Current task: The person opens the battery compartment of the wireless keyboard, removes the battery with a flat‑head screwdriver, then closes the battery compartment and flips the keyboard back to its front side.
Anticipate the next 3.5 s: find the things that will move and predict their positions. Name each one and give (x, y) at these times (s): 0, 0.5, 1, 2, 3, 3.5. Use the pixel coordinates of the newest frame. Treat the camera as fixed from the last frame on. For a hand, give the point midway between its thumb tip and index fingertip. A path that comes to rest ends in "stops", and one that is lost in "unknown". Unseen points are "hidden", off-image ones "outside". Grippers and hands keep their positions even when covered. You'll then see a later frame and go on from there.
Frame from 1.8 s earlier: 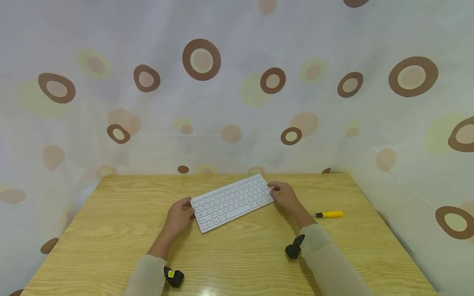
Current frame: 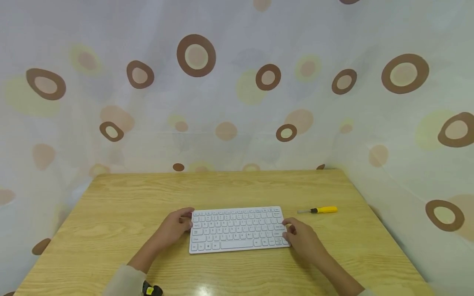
white wireless keyboard: (238, 229) (239, 229) (239, 228) (230, 214) (225, 200) (227, 198)
left hand: (201, 213) (200, 213) (200, 213) (196, 188) (207, 156) (222, 148)
right hand: (287, 226) (289, 235) (288, 235) (278, 230) (255, 229) (246, 229)

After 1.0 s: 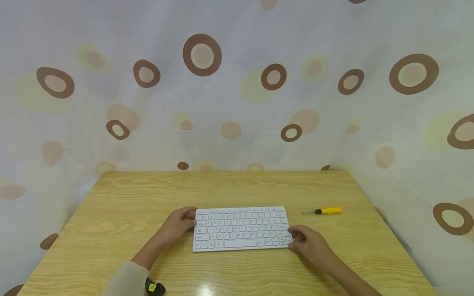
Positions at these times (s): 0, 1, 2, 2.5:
white wireless keyboard: (242, 228) (234, 214) (229, 199) (231, 198)
left hand: (204, 212) (200, 187) (212, 156) (227, 148)
right hand: (292, 235) (281, 230) (259, 228) (249, 229)

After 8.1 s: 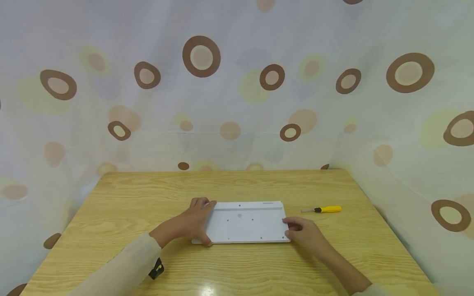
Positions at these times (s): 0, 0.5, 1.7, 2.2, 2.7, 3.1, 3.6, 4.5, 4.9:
left hand: (221, 219) (221, 220) (238, 203) (263, 199) (270, 203) stops
right hand: (287, 224) (287, 225) (283, 203) stops

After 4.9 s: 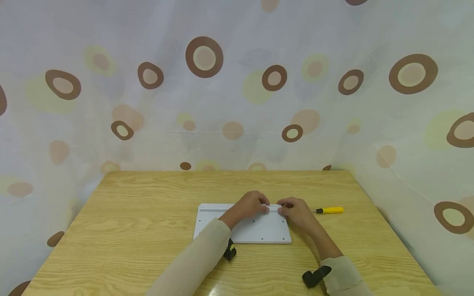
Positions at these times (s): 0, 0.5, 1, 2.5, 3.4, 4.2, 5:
small white battery cover: (272, 206) (272, 206) (272, 206) (217, 192) (199, 194) stops
left hand: (273, 205) (273, 206) (273, 204) (222, 190) (204, 192) (233, 197) (263, 204)

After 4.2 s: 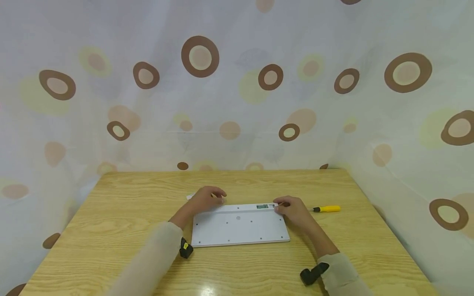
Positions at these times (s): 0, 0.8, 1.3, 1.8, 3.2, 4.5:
yellow-handled screwdriver: (321, 209) (321, 209) (321, 209) (321, 209) (320, 204) (283, 194)
left hand: (231, 196) (261, 204) stops
right hand: (279, 202) (279, 202) (300, 196) (321, 200) (333, 197) (296, 180)

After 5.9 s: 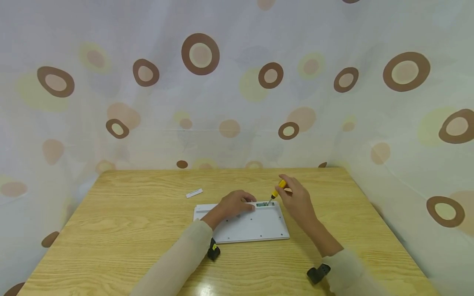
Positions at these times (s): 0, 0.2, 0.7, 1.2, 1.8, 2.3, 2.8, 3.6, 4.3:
yellow-handled screwdriver: (277, 192) (282, 193) (289, 200) (289, 201) (292, 200) (291, 199) (289, 199) (290, 212) (302, 211)
right hand: (281, 181) (288, 182) (304, 191) (304, 195) (308, 192) (307, 190) (300, 191) (297, 211) (307, 212)

